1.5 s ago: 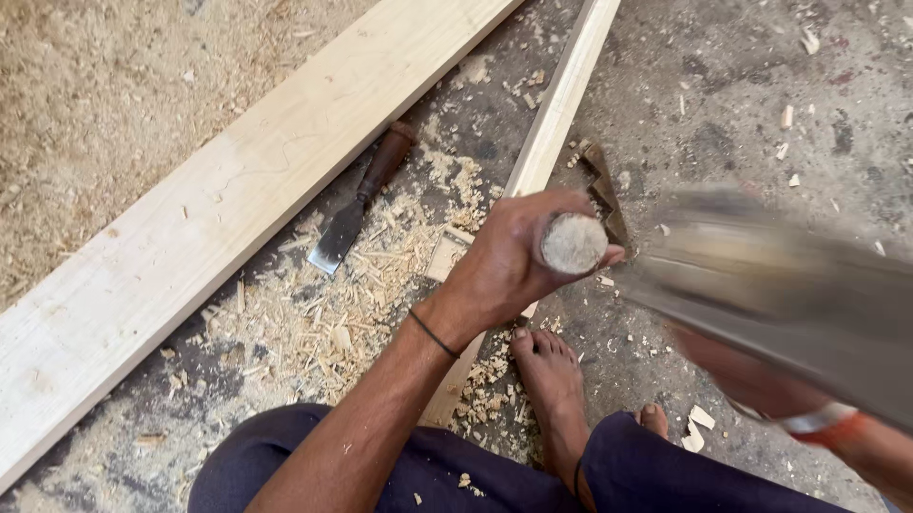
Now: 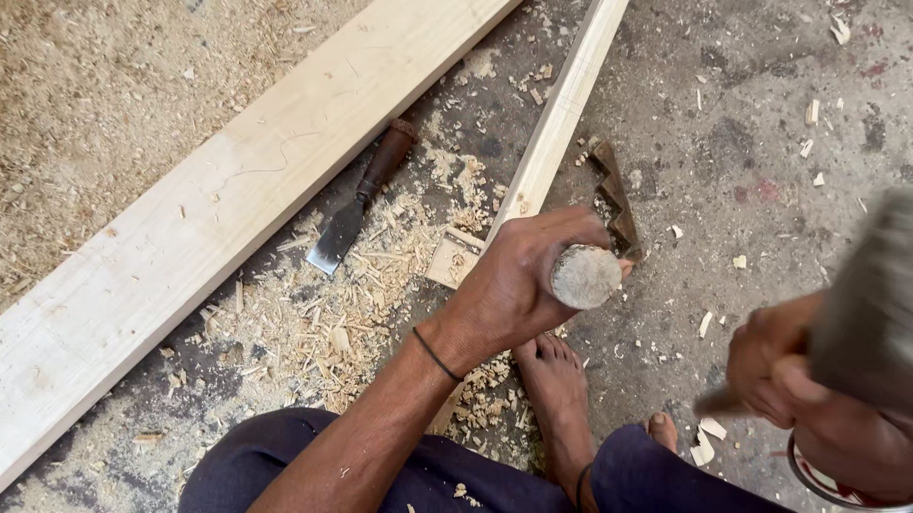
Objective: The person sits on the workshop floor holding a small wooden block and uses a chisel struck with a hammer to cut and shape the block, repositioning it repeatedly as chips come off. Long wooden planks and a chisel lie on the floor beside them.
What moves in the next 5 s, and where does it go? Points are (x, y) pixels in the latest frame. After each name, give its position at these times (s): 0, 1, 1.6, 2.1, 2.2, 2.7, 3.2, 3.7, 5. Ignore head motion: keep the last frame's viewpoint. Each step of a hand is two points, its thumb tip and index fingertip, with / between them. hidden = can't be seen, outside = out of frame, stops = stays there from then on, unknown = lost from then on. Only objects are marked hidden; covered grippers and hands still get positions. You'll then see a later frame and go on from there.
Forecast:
wooden-handled hammer: (849, 335) (818, 338) (785, 337) (792, 285) (797, 307) (819, 327) (800, 343) (793, 361) (804, 313)
chisel with pale worn handle end: (582, 276) (544, 181) (557, 224) (556, 203) (543, 168) (539, 203) (505, 187) (557, 110) (561, 124)
left hand: (618, 282)/(612, 253) (592, 202)/(581, 184) (597, 249)/(589, 213) (614, 241)/(599, 219) (607, 184)/(585, 188) (570, 225)/(549, 176) (553, 191)/(539, 177) (572, 134)/(553, 112) (583, 139)/(576, 122)
right hand: (751, 389)/(755, 396) (751, 355)/(761, 370) (538, 350)/(544, 340) (692, 325)/(682, 318) (688, 305)/(696, 322) (716, 295)/(714, 327) (684, 298)/(682, 329) (672, 307)/(664, 333) (727, 287)/(729, 322)

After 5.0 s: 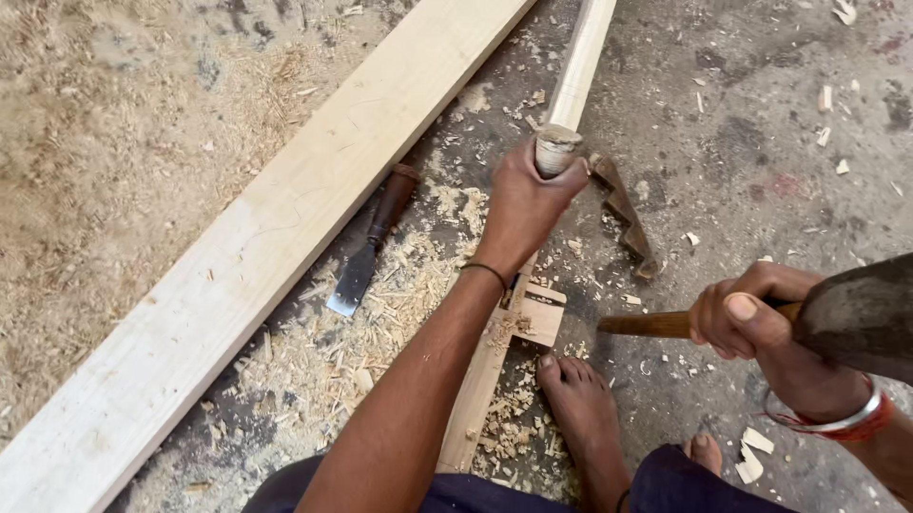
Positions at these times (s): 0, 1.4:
wooden-handled hammer: (820, 319) (729, 326)
chisel with pale worn handle end: (556, 150) (568, 186)
left hand: (579, 163)/(571, 146) (606, 196)/(589, 166)
right hand: (736, 299)/(745, 333) (778, 294)/(772, 328)

